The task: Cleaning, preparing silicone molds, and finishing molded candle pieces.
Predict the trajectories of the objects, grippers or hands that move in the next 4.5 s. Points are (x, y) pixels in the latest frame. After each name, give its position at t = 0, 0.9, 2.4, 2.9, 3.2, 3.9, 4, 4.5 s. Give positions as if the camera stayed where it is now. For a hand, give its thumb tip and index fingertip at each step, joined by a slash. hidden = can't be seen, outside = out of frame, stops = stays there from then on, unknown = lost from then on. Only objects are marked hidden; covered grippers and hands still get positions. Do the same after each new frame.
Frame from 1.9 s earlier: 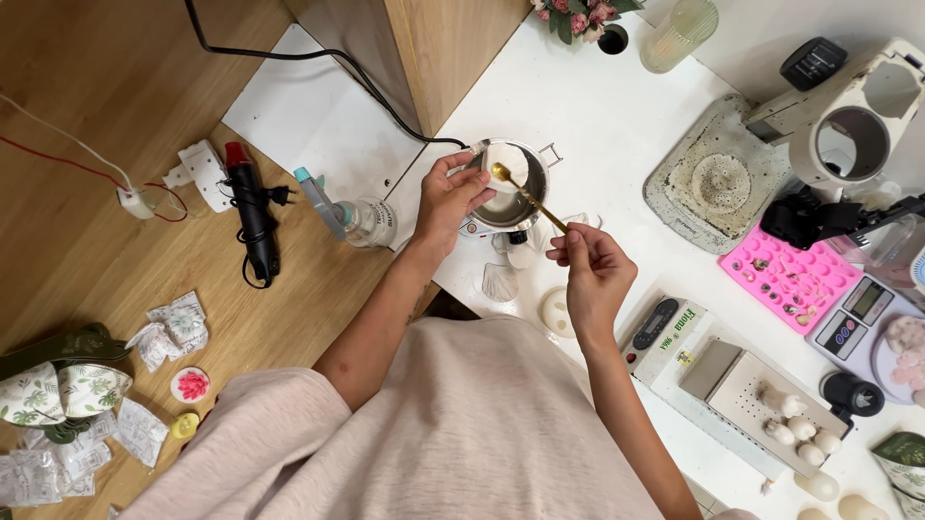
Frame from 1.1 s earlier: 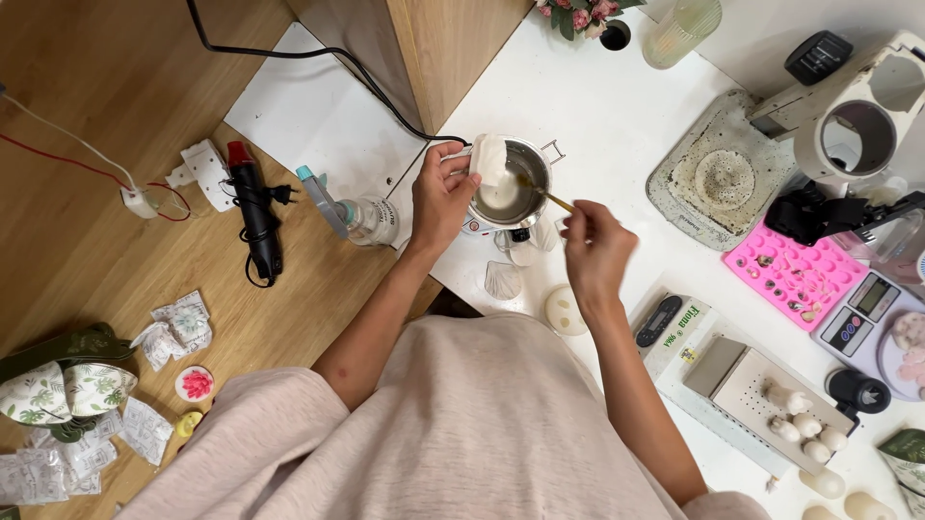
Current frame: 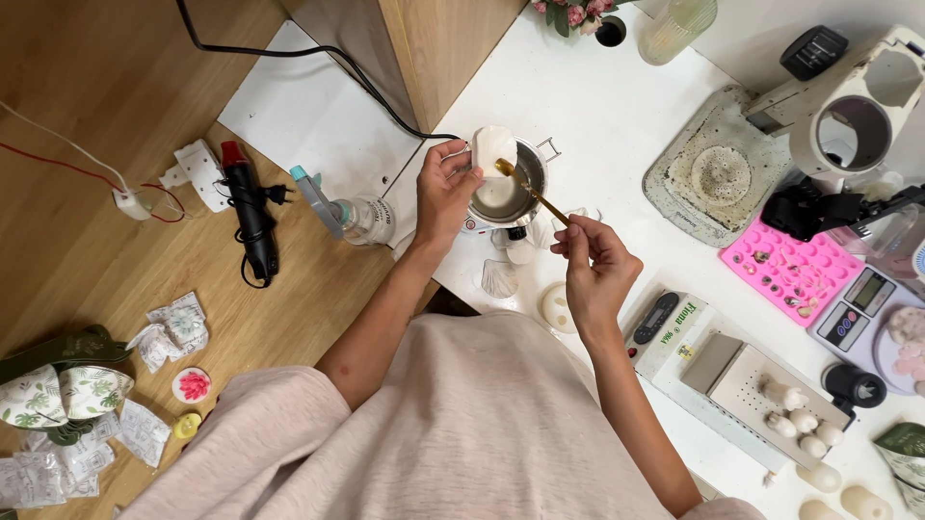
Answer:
white molded wax piece: (494, 150) (483, 160) (482, 169) (505, 183) (496, 182) (488, 181) (490, 180) (496, 177)
long gold spoon: (538, 198) (526, 203) (535, 199) (529, 198) (548, 185) (552, 190) (549, 187) (556, 184)
left hand: (480, 170)/(466, 147) (470, 181)/(459, 153) (459, 173)/(449, 157) (474, 167)/(466, 159) (470, 169)/(460, 160) (460, 170)/(447, 159) (462, 172)/(450, 160) (465, 171)/(455, 159)
right hand: (573, 227)/(567, 219) (561, 208)/(555, 207) (572, 207)/(563, 206) (571, 224)/(563, 218) (581, 214)/(574, 205) stops

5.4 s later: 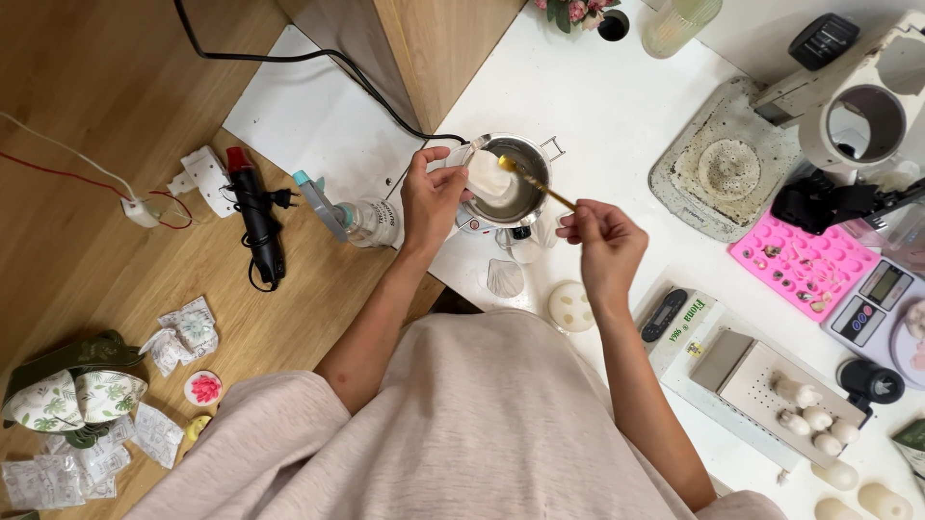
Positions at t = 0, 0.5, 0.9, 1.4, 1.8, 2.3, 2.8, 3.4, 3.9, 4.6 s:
white molded wax piece: (488, 175) (486, 170) (484, 158) (503, 155) (503, 153) (499, 145) (496, 141) (469, 168) (478, 163) (497, 163)
left hand: (464, 169)/(449, 154) (464, 174)/(450, 154) (459, 177)/(449, 153) (477, 174)/(469, 152) (477, 175)/(470, 152) (477, 172)/(467, 143) (475, 169)/(465, 144) (449, 184)/(445, 165) (466, 186)/(455, 162) (486, 186)/(476, 163)
right hand: (586, 206)/(578, 202) (573, 202)/(569, 196) (593, 206)/(584, 204) (589, 205)/(580, 201) (595, 196)/(587, 191) (597, 202)/(587, 199) (602, 202)/(594, 200) (573, 195)/(566, 195) (606, 202)/(595, 199) (608, 216)/(598, 211)

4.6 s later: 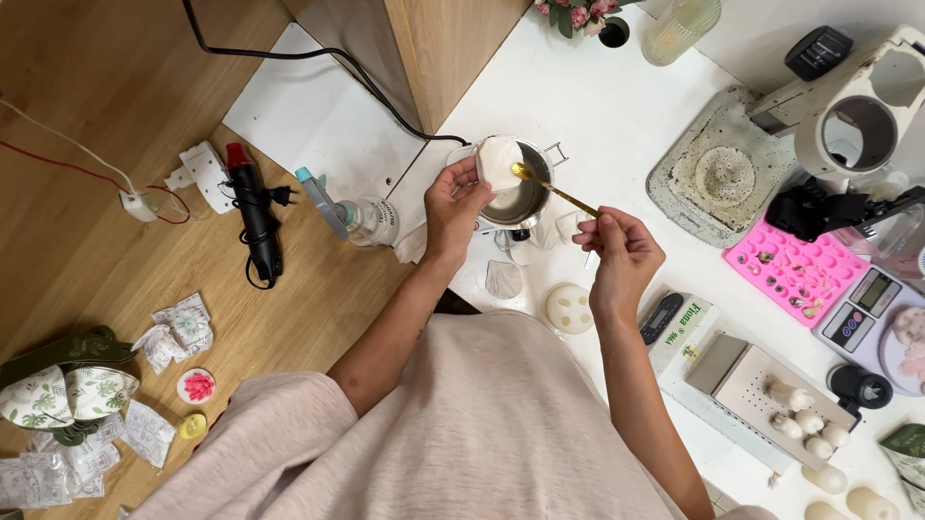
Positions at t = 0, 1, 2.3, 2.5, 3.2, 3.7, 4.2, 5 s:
white molded wax piece: (500, 162) (485, 169) (481, 170) (473, 172) (508, 171) (507, 171) (490, 170) (495, 176)
long gold spoon: (558, 192) (547, 190) (541, 187) (540, 184) (537, 188) (556, 173) (556, 190) (546, 180)
left hand: (489, 184)/(479, 162) (468, 182)/(463, 158) (454, 181)/(456, 161) (448, 180)/(451, 161) (479, 176)/(485, 156) (479, 178)/(485, 156) (467, 183)/(469, 156) (470, 183)/(475, 164)
right hand: (611, 216)/(601, 210) (589, 196)/(578, 196) (578, 187)/(569, 187) (585, 191)/(574, 190) (600, 196)/(588, 195) (607, 193)/(597, 190) (604, 194)/(594, 189) (598, 195)/(588, 193)

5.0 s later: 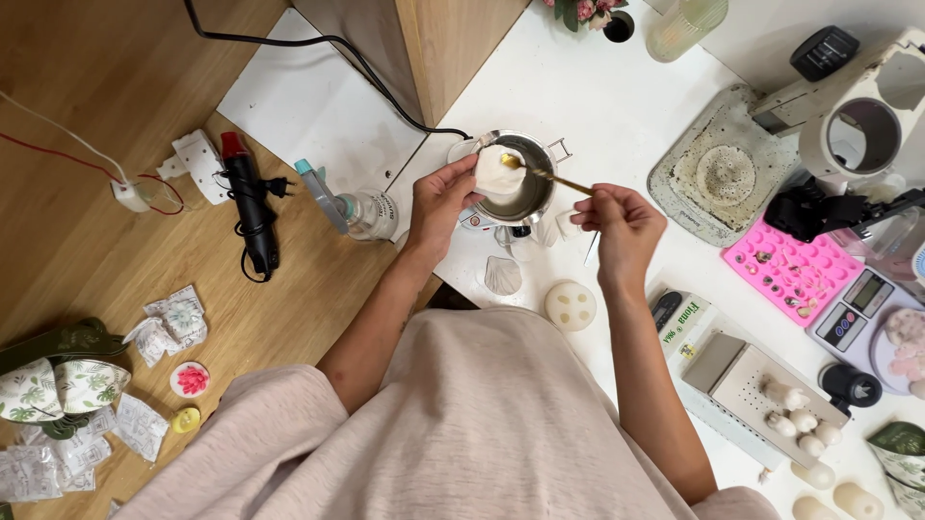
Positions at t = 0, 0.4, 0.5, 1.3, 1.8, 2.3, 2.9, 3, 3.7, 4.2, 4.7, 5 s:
white molded wax piece: (499, 170) (503, 171) (505, 171) (510, 170) (508, 171) (512, 176) (511, 173) (508, 165) (508, 154) (497, 143) (493, 141) (488, 143)
long gold spoon: (551, 176) (559, 176) (555, 175) (546, 175) (577, 154) (555, 170) (554, 164) (547, 178) (550, 179) (549, 171) (553, 179) (574, 166)
left hand: (474, 177)/(479, 158) (477, 177)/(482, 157) (479, 177)/(484, 158) (476, 179)/(487, 159) (476, 180)/(484, 159) (480, 181)/(478, 158) (481, 181)/(477, 156) (480, 180)/(477, 154) (480, 176)/(474, 147) (486, 176)/(480, 138) (485, 173)/(476, 135) (480, 174)/(470, 136)
right hand: (603, 192)/(593, 191) (610, 187)/(601, 185) (611, 187)/(601, 187) (605, 183)/(593, 183) (626, 176)/(615, 173) (607, 182)/(598, 182) (606, 182)/(596, 182) (603, 187)/(593, 188) (606, 189)/(595, 190) (607, 189)/(596, 187) (609, 190)/(597, 190) (623, 179)/(612, 178)

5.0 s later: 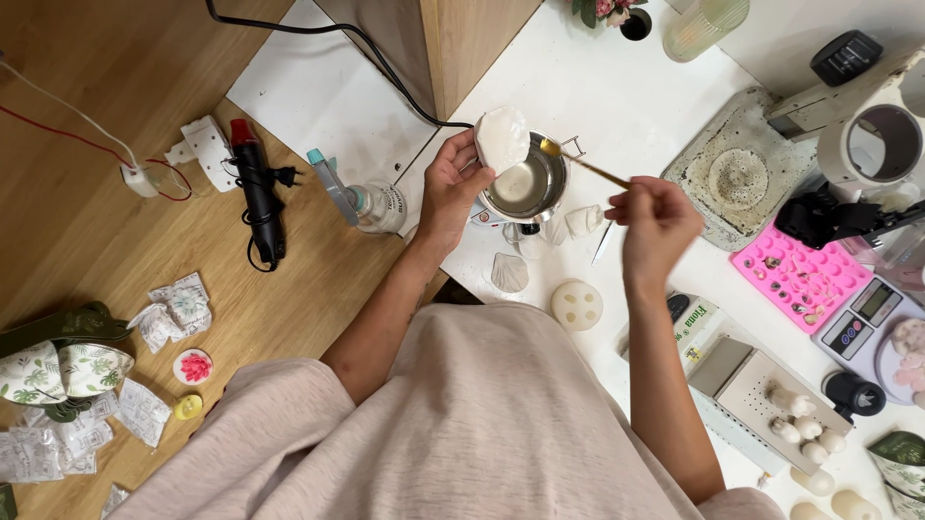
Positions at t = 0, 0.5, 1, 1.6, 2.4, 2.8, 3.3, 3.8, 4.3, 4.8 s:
white molded wax piece: (502, 139) (491, 147) (508, 150) (518, 158) (504, 162) (506, 170) (523, 172) (526, 168) (528, 161) (530, 158)
long gold spoon: (588, 166) (552, 181) (567, 171) (580, 169) (555, 184) (580, 164) (571, 167) (568, 174) (570, 172) (559, 179)
left hand: (492, 169)/(484, 130) (483, 174)/(477, 134) (496, 175)/(493, 140) (499, 174)/(502, 144) (481, 181)/(487, 150) (483, 182)/(492, 158) (497, 182)/(507, 159) (498, 180)/(509, 156) (500, 180)/(509, 151) (504, 181)/(511, 146)
right hand: (638, 181)/(626, 180) (595, 187)/(584, 187) (620, 190)/(609, 190) (635, 180)/(622, 181) (592, 183)/(583, 185) (637, 184)/(623, 183) (629, 185)/(618, 184) (626, 190)/(614, 190) stops

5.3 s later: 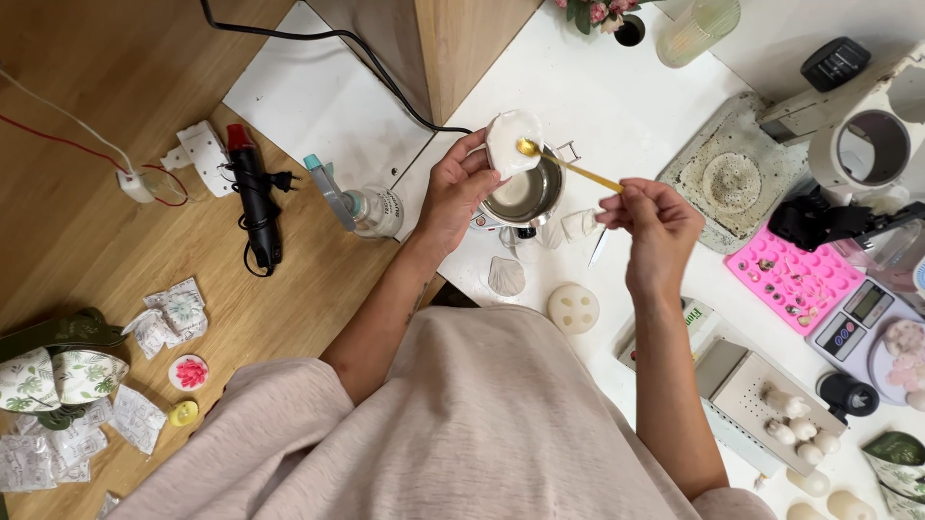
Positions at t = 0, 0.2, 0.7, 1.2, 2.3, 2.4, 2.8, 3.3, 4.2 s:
white molded wax piece: (515, 143) (514, 139) (514, 136) (519, 138) (507, 149) (502, 152) (500, 165) (501, 173) (503, 157)
long gold spoon: (574, 168) (564, 179) (565, 178) (569, 176) (604, 151) (580, 168) (554, 183) (575, 176) (569, 185)
left hand: (497, 175)/(495, 130) (497, 173)/(495, 128) (501, 172)/(496, 127) (504, 173)/(501, 130) (495, 180)/(491, 137) (490, 183)/(487, 140) (487, 188)/(489, 153) (494, 183)/(496, 162) (502, 178)/(502, 145)
right hand: (631, 187)/(618, 185) (625, 187)/(611, 187) (624, 192)/(610, 192) (627, 193)/(614, 193) (649, 172)/(640, 170) (627, 172)/(618, 170) (583, 181)/(576, 181) (612, 187)/(603, 183) (593, 199)/(588, 190)

